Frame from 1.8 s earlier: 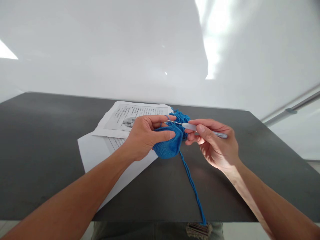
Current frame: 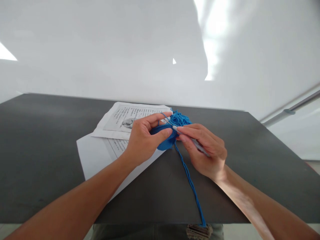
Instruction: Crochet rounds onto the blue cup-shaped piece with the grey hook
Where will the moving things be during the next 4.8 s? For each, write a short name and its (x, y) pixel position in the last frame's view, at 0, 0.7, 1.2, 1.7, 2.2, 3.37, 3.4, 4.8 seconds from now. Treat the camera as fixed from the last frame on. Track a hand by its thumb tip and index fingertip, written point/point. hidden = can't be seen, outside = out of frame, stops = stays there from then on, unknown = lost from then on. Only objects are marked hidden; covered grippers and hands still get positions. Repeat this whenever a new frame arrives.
blue cup-shaped crochet piece: (165, 137) (165, 141) (162, 137) (160, 134) (161, 136) (163, 139) (163, 138) (160, 148)
grey crochet hook: (190, 139) (187, 139) (190, 138) (193, 140) (201, 131) (183, 143) (183, 142) (210, 136)
left hand: (176, 131)/(172, 114) (177, 126)/(170, 110) (174, 124)/(165, 106) (167, 125)/(164, 107) (171, 129)/(171, 114) (175, 127)/(169, 109) (174, 126)/(169, 109) (174, 136)/(174, 129)
right hand: (181, 137)/(175, 131) (178, 142)/(169, 132) (183, 143)/(175, 133) (187, 144)/(175, 137) (199, 126)/(192, 126) (175, 142)/(170, 130) (174, 142)/(170, 130) (200, 141)/(198, 133)

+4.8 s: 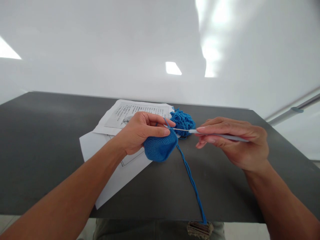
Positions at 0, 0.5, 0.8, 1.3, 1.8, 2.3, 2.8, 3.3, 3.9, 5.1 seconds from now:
blue cup-shaped crochet piece: (161, 145) (160, 147) (162, 148) (162, 149) (166, 145) (169, 141) (172, 141) (170, 141) (169, 142) (167, 138)
grey crochet hook: (211, 134) (213, 137) (217, 137) (215, 137) (207, 126) (195, 126) (198, 123) (196, 127) (203, 135) (202, 137)
left hand: (174, 133)/(175, 127) (174, 137)/(174, 132) (176, 139)/(174, 136) (176, 139)/(173, 136) (178, 133)/(174, 131) (180, 131)/(177, 129) (183, 136)/(180, 137) (181, 137)/(178, 118) (182, 138)/(178, 118) (177, 132)/(174, 113)
right hand: (201, 139)/(198, 131) (201, 142)/(198, 134) (210, 139)/(206, 133) (206, 142)/(203, 136) (210, 121)/(202, 122) (193, 125)/(190, 120) (200, 122)/(196, 117) (195, 126)/(192, 120) (196, 134)/(195, 129) (190, 135)/(189, 131)

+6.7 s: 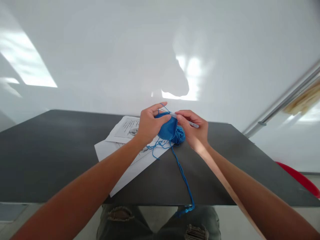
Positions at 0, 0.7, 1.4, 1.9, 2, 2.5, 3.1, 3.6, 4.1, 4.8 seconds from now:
blue cup-shaped crochet piece: (167, 127) (164, 137) (160, 135) (158, 134) (158, 134) (154, 136) (158, 134) (161, 138) (158, 137) (156, 140)
grey crochet hook: (183, 120) (178, 131) (172, 133) (176, 132) (176, 132) (178, 136) (179, 129) (173, 135) (173, 133) (183, 132)
left hand: (174, 116)/(168, 103) (169, 129)/(164, 118) (167, 122)/(164, 116) (166, 124)/(163, 115) (165, 124)/(162, 115) (162, 127)/(163, 120) (164, 128)/(165, 120) (167, 128)/(162, 117) (166, 124)/(165, 117) (165, 129)/(166, 126)
right hand: (177, 116)/(175, 115) (173, 128)/(172, 127) (168, 136)/(164, 125) (172, 136)/(167, 125) (173, 136)/(166, 127) (175, 139)/(166, 135) (180, 124)/(176, 127) (169, 134)/(166, 129) (168, 136)/(165, 127) (177, 136)/(173, 128)

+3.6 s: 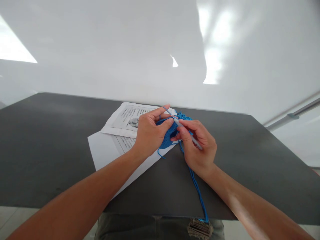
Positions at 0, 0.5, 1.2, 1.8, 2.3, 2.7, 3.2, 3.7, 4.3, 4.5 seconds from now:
blue cup-shaped crochet piece: (167, 133) (165, 133) (161, 137) (158, 139) (156, 141) (158, 143) (168, 136) (174, 135) stops
grey crochet hook: (186, 132) (188, 129) (204, 130) (204, 132) (203, 137) (211, 136) (192, 124) (198, 121) (199, 123) (198, 124)
left hand: (177, 120)/(170, 105) (178, 116)/(176, 105) (175, 123)/(175, 117) (172, 129)/(172, 127) (170, 134)/(170, 132) (171, 137)/(171, 137) (179, 132)/(175, 123) (188, 127)/(183, 130) (184, 128)/(182, 119) (186, 131)/(182, 119)
right hand: (180, 129)/(177, 123) (179, 133)/(177, 121) (193, 134)/(190, 124) (196, 136)/(193, 129) (196, 142)/(188, 135) (204, 138)/(199, 132) (196, 121)/(189, 119) (198, 120)/(194, 115) (193, 122)/(193, 115) (193, 124)/(191, 117)

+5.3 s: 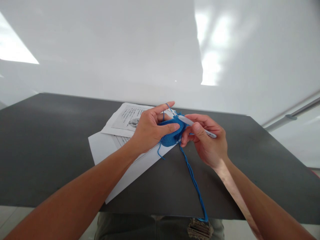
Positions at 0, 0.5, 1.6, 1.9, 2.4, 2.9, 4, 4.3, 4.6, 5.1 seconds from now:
blue cup-shaped crochet piece: (171, 132) (171, 129) (172, 137) (172, 138) (172, 139) (171, 137) (169, 133) (170, 135) (169, 135) (167, 136)
grey crochet hook: (195, 125) (195, 124) (200, 124) (201, 126) (207, 129) (209, 130) (196, 135) (191, 134) (189, 134) (184, 138)
left hand: (185, 128)/(175, 103) (179, 126)/(155, 89) (181, 126)/(164, 98) (181, 125)/(156, 95) (182, 126)/(158, 96) (180, 125)/(157, 94) (175, 124)/(161, 93) (177, 123)/(163, 97) (177, 121)/(164, 97) (183, 116)/(162, 96)
right hand: (192, 124)/(186, 118) (194, 122)/(187, 118) (195, 123)/(195, 115) (195, 128)/(193, 119) (201, 128)/(200, 121) (199, 128)/(200, 122) (187, 131)/(184, 128) (184, 132)/(179, 127) (183, 133)/(178, 127) (178, 138)/(172, 129)

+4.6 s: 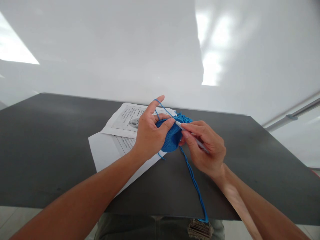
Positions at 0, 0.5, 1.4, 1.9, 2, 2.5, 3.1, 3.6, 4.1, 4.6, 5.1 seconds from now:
blue cup-shaped crochet piece: (170, 135) (167, 136) (159, 132) (160, 134) (160, 134) (167, 133) (164, 133) (163, 133) (161, 136) (159, 138) (156, 140)
grey crochet hook: (190, 135) (184, 139) (191, 137) (202, 133) (203, 132) (190, 127) (181, 135) (192, 130) (204, 129) (206, 130) (207, 133)
left hand: (177, 121)/(164, 97) (184, 116)/(162, 96) (170, 121)/(157, 93) (171, 126)/(166, 95) (171, 126)/(167, 95) (173, 122)/(161, 94) (180, 118)/(167, 96) (177, 118)/(167, 98) (174, 123)/(170, 102) (174, 128)/(173, 108) (172, 132)/(177, 115)
right hand: (183, 133)/(178, 127) (178, 138)/(172, 129) (185, 139)/(176, 133) (192, 134)/(189, 128) (195, 132)/(192, 126) (186, 123)/(181, 118) (175, 135)/(170, 121) (182, 133)/(181, 121) (192, 133)/(193, 124) (197, 133)/(199, 125) (197, 138)/(198, 131)

